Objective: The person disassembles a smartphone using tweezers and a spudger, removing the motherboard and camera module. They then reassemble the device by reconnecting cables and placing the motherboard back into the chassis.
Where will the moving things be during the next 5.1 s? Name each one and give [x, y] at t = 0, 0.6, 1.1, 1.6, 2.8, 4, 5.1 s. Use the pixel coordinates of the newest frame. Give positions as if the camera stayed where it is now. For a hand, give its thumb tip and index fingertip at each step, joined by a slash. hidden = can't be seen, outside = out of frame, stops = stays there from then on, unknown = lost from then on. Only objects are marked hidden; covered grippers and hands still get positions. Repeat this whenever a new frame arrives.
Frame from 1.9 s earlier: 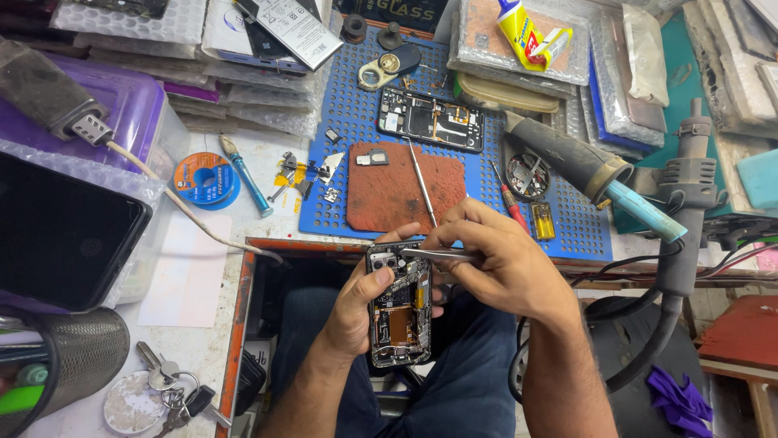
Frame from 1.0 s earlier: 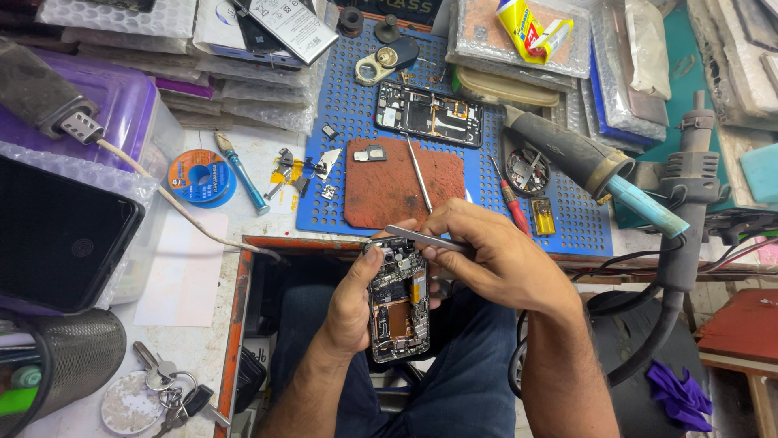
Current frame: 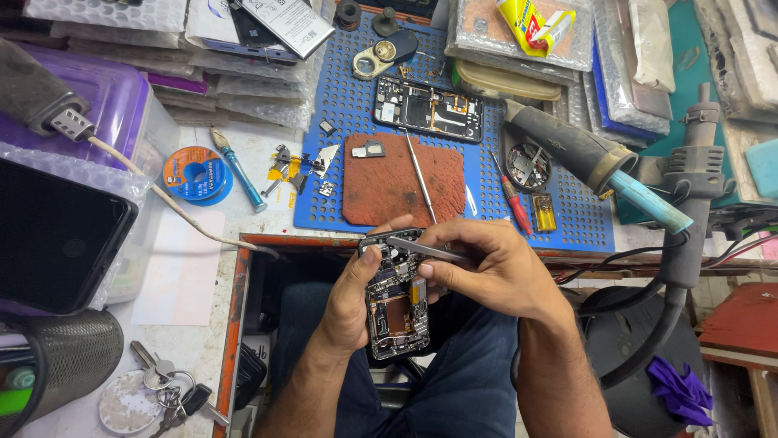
phone chassis with copper patch: [395, 296] [397, 293] [394, 291] [404, 287] outside outside outside
motherboard with yellow tape: [418, 290] [433, 290] [478, 291] [505, 344] [472, 371] [486, 317] [392, 330]
metal tweezers: [427, 251] [466, 250] [527, 238] [563, 299] [525, 325] [556, 271] [462, 137]
left hand: [369, 247]/[407, 222] [364, 242]/[408, 221] [357, 241]/[407, 220] [352, 238]/[427, 243] outside unknown
right hand: [426, 270]/[418, 252] [456, 270]/[453, 247] [505, 258]/[511, 234] [534, 320]/[536, 302] [500, 349]/[498, 329] [521, 293]/[523, 270] [458, 148]/[467, 130]

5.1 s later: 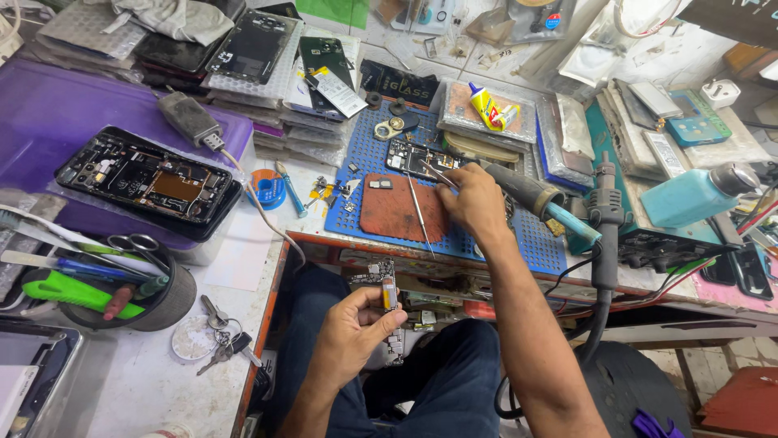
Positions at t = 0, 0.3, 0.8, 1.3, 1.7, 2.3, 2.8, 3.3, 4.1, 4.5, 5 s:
phone chassis with silver flex cables: [424, 162] [421, 160] [413, 159] [421, 155] [389, 234] [371, 287] [383, 292] [386, 297] [425, 279] [436, 256] [425, 238]
motherboard with yellow tape: [389, 299] [383, 296] [377, 298] [367, 293] [360, 300] [353, 319] [365, 314] [368, 318] [398, 283] [390, 280] [379, 295]
metal tweezers: [442, 178] [437, 175] [425, 174] [439, 176] [404, 267] [403, 318] [420, 159] [433, 172] stops
thin metal spudger: [419, 214] [419, 214] [419, 214] [419, 214] [419, 214] [419, 214] [419, 214] [415, 212] [419, 172] stops
left hand: [401, 314]/[398, 299] [395, 310]/[392, 295] [390, 313]/[385, 296] [376, 301]/[375, 288] [369, 308]/[377, 300] [353, 326]/[362, 317] [366, 326]/[377, 320] [367, 326]/[378, 322] [395, 288]/[406, 286] [387, 286]/[399, 284] [385, 305]/[392, 301]
right hand: [440, 185]/[446, 174] [438, 185]/[441, 179] [430, 180]/[435, 172] [430, 183]/[439, 174] [413, 280]/[414, 264] [407, 330]/[407, 312] [432, 169]/[430, 163] [425, 234]/[426, 214] [455, 248]/[451, 233] [456, 288]/[451, 265] [443, 266]/[448, 251]

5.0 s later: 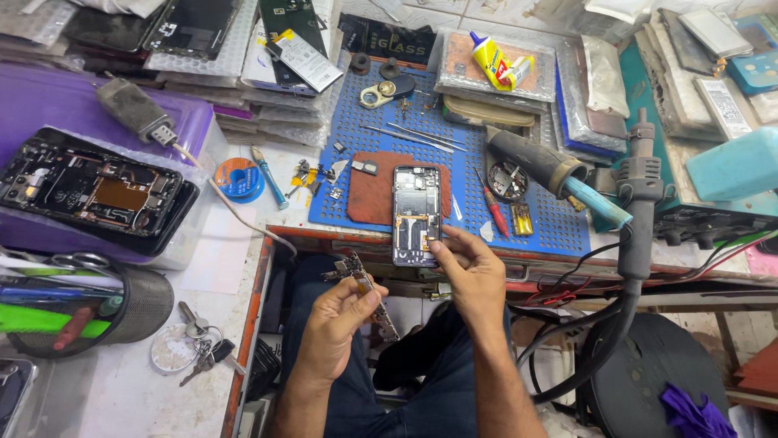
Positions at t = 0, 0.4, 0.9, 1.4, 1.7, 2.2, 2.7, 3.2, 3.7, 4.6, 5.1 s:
motherboard with yellow tape: [366, 286] [373, 288] [388, 297] [433, 305] [494, 304] [501, 306] [501, 300] [490, 285] [484, 287] [478, 237] [465, 222]
left hand: [373, 296]/[381, 291] [382, 294]/[390, 289] [396, 305]/[402, 299] [405, 317]/[404, 290] [380, 267]/[380, 258] [421, 268]/[405, 265] [413, 270]/[400, 266] [422, 266]/[381, 246] [446, 250]/[420, 237] [423, 250]/[425, 229] [431, 248]/[423, 239]
right hand: [438, 247]/[444, 228] [430, 268]/[440, 241] [420, 329]/[421, 302] [439, 342]/[436, 327] [495, 342]/[487, 333] [498, 342]/[490, 334] [498, 334]/[490, 324] [488, 316]/[480, 308] [483, 320]/[474, 312] [475, 274]/[471, 265] [464, 261]/[462, 249]

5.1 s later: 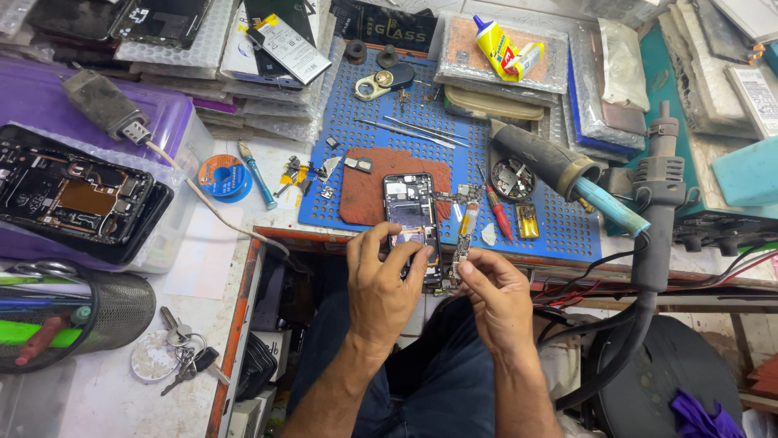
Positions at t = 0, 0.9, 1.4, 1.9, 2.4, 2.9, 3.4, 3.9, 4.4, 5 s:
motherboard with yellow tape: [467, 225] [437, 209] [420, 218] [423, 219] stops
left hand: [429, 254]/[421, 244] [416, 257]/[415, 243] [414, 262]/[416, 245] [418, 261]/[417, 248] [408, 265]/[417, 248] [410, 264]/[417, 249] [416, 246]/[414, 233] [421, 238]/[420, 229] stops
right hand: [464, 267]/[464, 253] [447, 250]/[452, 232] [434, 257]/[440, 240] [437, 259]/[450, 240] [423, 271]/[437, 244] [425, 265]/[439, 251] [425, 262]/[441, 244] [426, 264]/[436, 241] [425, 264]/[430, 239] [423, 263]/[429, 240]

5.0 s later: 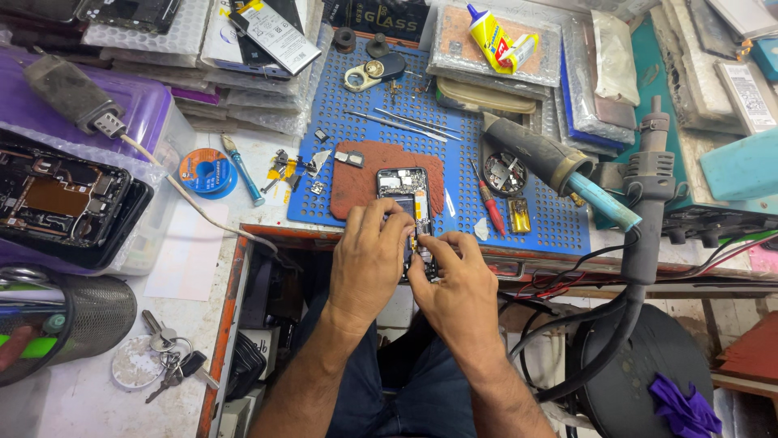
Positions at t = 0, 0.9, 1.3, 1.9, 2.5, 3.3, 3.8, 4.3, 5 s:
phone chassis with silver flex cables: [407, 221] [411, 223] [412, 228] [390, 273] [400, 280] [405, 286] [404, 287] [407, 292] [410, 297]
motherboard with yellow tape: [421, 211] [421, 208] [420, 211] [404, 250] [414, 258] [420, 266] [421, 267] [423, 273] [428, 278]
left hand: [412, 229]/[409, 223] [405, 205]/[398, 179] [407, 210]/[389, 173] [384, 251]/[359, 196] [397, 261]/[375, 204] [403, 265]/[381, 207] [403, 267]/[383, 209] [395, 287]/[388, 213] [370, 268]/[391, 215]
right hand: [416, 258]/[422, 234] [421, 283]/[446, 245] [420, 282]/[436, 247] [423, 324]/[442, 281] [433, 325]/[456, 293] [439, 320]/[462, 303] [437, 321]/[455, 309] [437, 325]/[453, 314] [440, 329]/[461, 317]

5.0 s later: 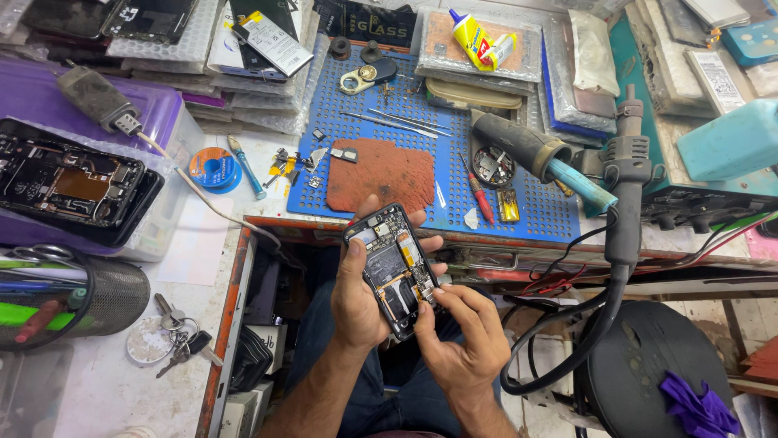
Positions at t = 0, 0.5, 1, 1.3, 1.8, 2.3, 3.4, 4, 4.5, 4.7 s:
phone chassis with silver flex cables: [394, 271] [388, 271] [382, 268] [382, 267] [386, 269] [390, 271] [402, 275] [414, 270] [423, 275] [424, 275]
motherboard with yellow tape: [410, 253] [399, 251] [391, 246] [391, 246] [397, 250] [404, 252] [416, 255] [422, 251] stops
left hand: [352, 241]/[374, 197] [333, 242]/[358, 196] [323, 242]/[350, 195] [323, 243]/[350, 195] [391, 252]/[358, 197] [397, 252]/[369, 198] [409, 257]/[391, 209] [409, 250]/[389, 207] [423, 259]/[391, 209] [424, 260]/[391, 209]
right hand: [426, 303]/[443, 290] [417, 303]/[454, 284] [419, 309]/[451, 287] [422, 312]/[447, 289] [437, 306]/[435, 279] [436, 299]/[430, 286] [438, 296]/[431, 285] [453, 280]/[443, 268] stops

